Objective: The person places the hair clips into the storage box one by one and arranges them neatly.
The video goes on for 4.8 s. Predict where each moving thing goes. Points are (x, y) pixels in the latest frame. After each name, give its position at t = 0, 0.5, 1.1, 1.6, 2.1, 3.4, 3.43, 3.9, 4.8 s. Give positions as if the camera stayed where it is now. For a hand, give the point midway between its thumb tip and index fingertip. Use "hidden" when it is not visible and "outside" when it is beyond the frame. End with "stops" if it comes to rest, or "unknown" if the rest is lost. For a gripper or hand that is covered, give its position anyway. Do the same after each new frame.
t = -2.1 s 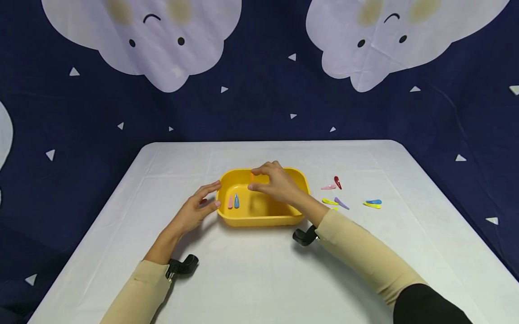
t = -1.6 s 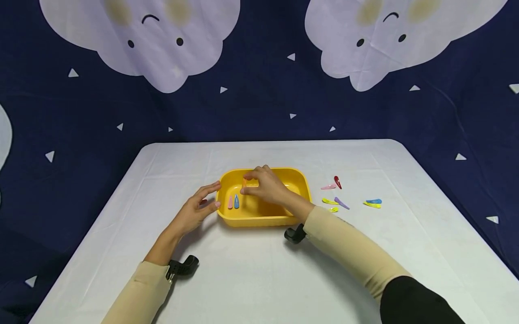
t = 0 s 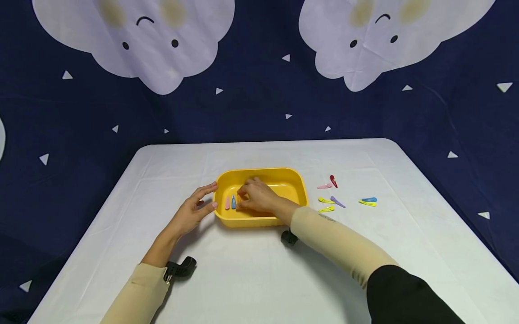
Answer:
right hand: (238, 202) (237, 202) (237, 202) (237, 192) (251, 185) (321, 200) (322, 200) (326, 207) (329, 213)

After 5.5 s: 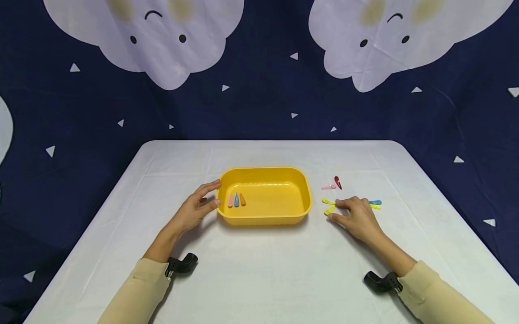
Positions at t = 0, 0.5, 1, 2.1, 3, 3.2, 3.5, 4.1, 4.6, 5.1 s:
yellow hair clip: (329, 211) (330, 211) (330, 209) (334, 206) (321, 186) (311, 183) (293, 179) (262, 178) (250, 181) (248, 190)
right hand: (334, 210) (331, 210) (332, 211) (335, 207) (321, 187) (310, 184) (292, 181) (261, 179) (248, 183) (246, 192)

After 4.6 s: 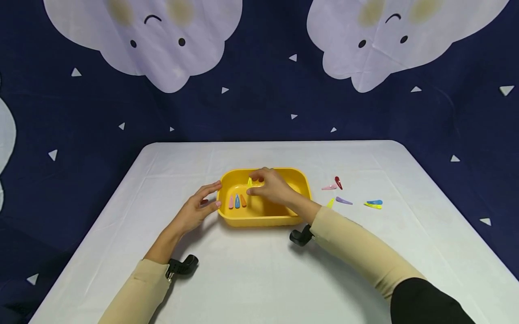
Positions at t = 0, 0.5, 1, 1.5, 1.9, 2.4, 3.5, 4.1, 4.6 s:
yellow hair clip: (250, 183) (248, 191) (248, 196) (249, 198) stops
right hand: (248, 185) (246, 193) (247, 197) (248, 200) (248, 201) (248, 201) (257, 186) (294, 173) (322, 184)

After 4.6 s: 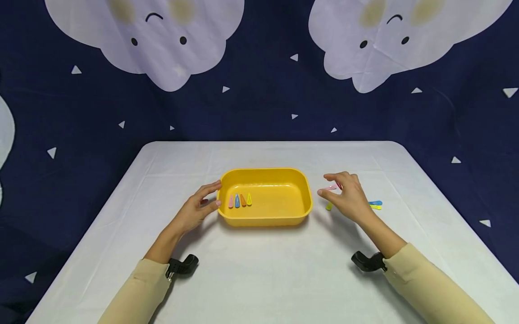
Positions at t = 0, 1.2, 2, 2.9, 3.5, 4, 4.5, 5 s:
yellow hair clip: (329, 207) (332, 203) (331, 203) (330, 206) (325, 196) (306, 184) (283, 181) (268, 179)
right hand: (322, 184) (332, 202) (332, 204) (330, 207) (324, 198) (306, 186) (282, 182) (267, 180)

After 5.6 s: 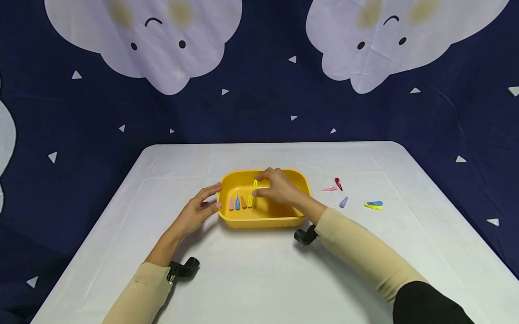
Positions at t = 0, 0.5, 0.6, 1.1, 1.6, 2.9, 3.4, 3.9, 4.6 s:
yellow hair clip: (255, 184) (254, 192) (254, 194) (255, 198) stops
right hand: (255, 186) (253, 194) (253, 195) (254, 200) (253, 201) (252, 199) (259, 182) (289, 172) (333, 186)

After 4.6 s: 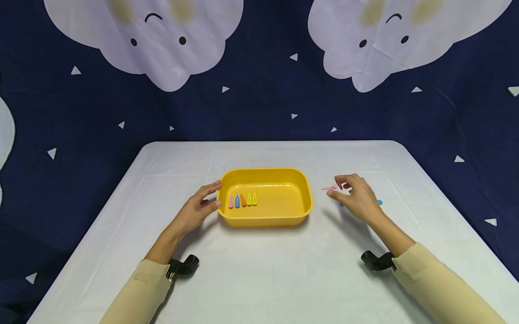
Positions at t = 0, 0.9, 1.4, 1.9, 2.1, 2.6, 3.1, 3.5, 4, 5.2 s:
purple hair clip: hidden (344, 200) (344, 198) (343, 201) (343, 201) (343, 201) (344, 201) (342, 193) (325, 176) (272, 178)
right hand: (333, 185) (347, 198) (347, 195) (346, 200) (346, 201) (346, 201) (346, 200) (344, 192) (325, 177) (272, 179)

